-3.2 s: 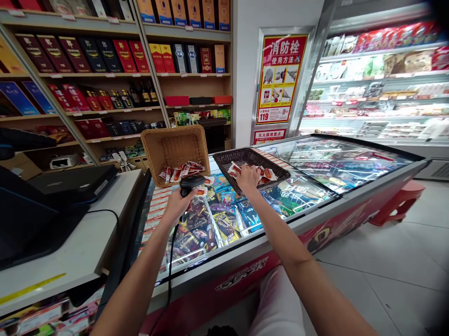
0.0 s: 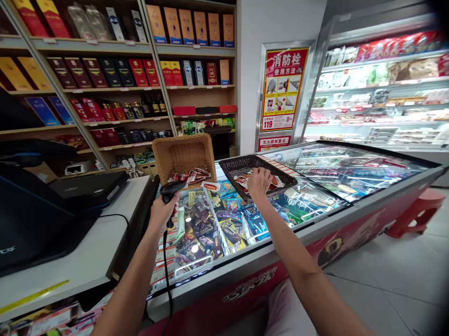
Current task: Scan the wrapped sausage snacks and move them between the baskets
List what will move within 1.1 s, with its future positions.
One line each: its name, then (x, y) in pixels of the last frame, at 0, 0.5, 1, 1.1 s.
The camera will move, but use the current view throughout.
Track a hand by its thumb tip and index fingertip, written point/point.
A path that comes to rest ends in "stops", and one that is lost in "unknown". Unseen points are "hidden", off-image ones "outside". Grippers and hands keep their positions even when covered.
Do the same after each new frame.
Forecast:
black handheld barcode scanner: (171, 190) (159, 201) (165, 201) (164, 202)
wrapped sausage snack: (211, 187) (190, 191) (187, 189) (185, 188)
left hand: (182, 193)/(173, 201) (167, 203)/(167, 209) (174, 203)/(172, 209) (172, 203)/(170, 209)
right hand: (251, 174)/(251, 172) (213, 188)/(217, 184) (211, 189)/(211, 185) (210, 189)/(210, 185)

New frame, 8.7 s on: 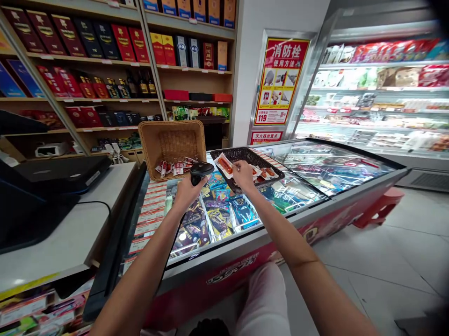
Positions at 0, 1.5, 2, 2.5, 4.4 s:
black handheld barcode scanner: (201, 172) hidden (146, 190) (168, 179) (150, 187)
wrapped sausage snack: hidden (174, 171) (175, 170) (192, 167) hidden
right hand: (234, 166)/(231, 169) (176, 175)/(181, 170) (179, 170)/(180, 172) (197, 166)/(198, 171) unknown

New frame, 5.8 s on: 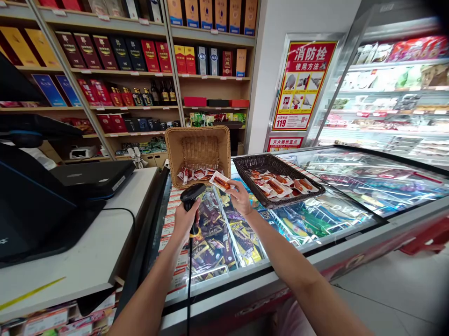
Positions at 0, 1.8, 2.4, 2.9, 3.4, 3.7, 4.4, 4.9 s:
black handheld barcode scanner: (192, 195) hidden (174, 194) (190, 194) (194, 194) (196, 193) (193, 194) (175, 193)
wrapped sausage snack: hidden hidden (206, 175) (221, 191) (224, 186) (225, 186) (241, 172) hidden
right hand: (228, 191)/(225, 195) (223, 172)/(220, 169) (213, 173)/(209, 174) (230, 199)/(223, 197) (233, 194)/(227, 193) (235, 194)/(228, 193) (246, 178)/(240, 175) (218, 175)/(215, 173)

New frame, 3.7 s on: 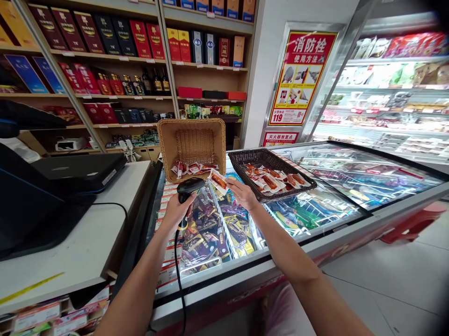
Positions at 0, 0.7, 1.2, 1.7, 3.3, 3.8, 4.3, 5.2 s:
black handheld barcode scanner: (189, 189) (186, 190) (168, 189) (173, 189) (194, 189) (142, 184) (160, 185) (194, 190)
wrapped sausage snack: (219, 181) (235, 168) hidden hidden hidden hidden hidden hidden
wrapped sausage snack: hidden hidden hidden (203, 172) (231, 174) hidden hidden hidden
wrapped sausage snack: hidden hidden hidden hidden hidden hidden (192, 171) (223, 179)
left hand: (199, 195)/(190, 203) (197, 195)/(187, 203) (178, 189)/(175, 198) (182, 191)/(179, 199) (204, 194)/(195, 204) (153, 183)/(150, 192) (170, 189)/(169, 195) (202, 196)/(195, 204)
right hand: (229, 189)/(222, 188) (240, 173)/(234, 171) (212, 170)/(209, 167) (208, 173)/(205, 166) (231, 173)/(236, 177) (223, 161)/(223, 156) (196, 173)/(195, 171) (224, 180)/(228, 181)

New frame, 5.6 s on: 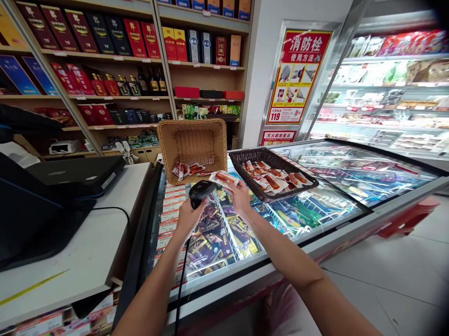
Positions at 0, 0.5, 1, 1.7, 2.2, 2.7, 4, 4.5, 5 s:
black handheld barcode scanner: (201, 192) (186, 188) (167, 187) (174, 189) (183, 190) hidden (201, 192) (151, 189) (158, 191)
wrapped sausage snack: (224, 179) (233, 174) hidden hidden hidden hidden hidden hidden hidden
wrapped sausage snack: hidden hidden (205, 174) (212, 171) (221, 185) (224, 182) (234, 180) hidden hidden
left hand: (208, 199)/(201, 208) (199, 192)/(190, 201) (176, 187)/(170, 196) (186, 190)/(180, 199) (195, 192)/(188, 201) unknown
right hand: (227, 180)/(231, 181) (235, 171)/(239, 174) (212, 167)/(214, 165) (212, 175)/(215, 175) (224, 184)/(229, 185) (225, 183)/(232, 178) (230, 180)/(231, 177) (221, 161)/(221, 161) (186, 167)/(186, 169)

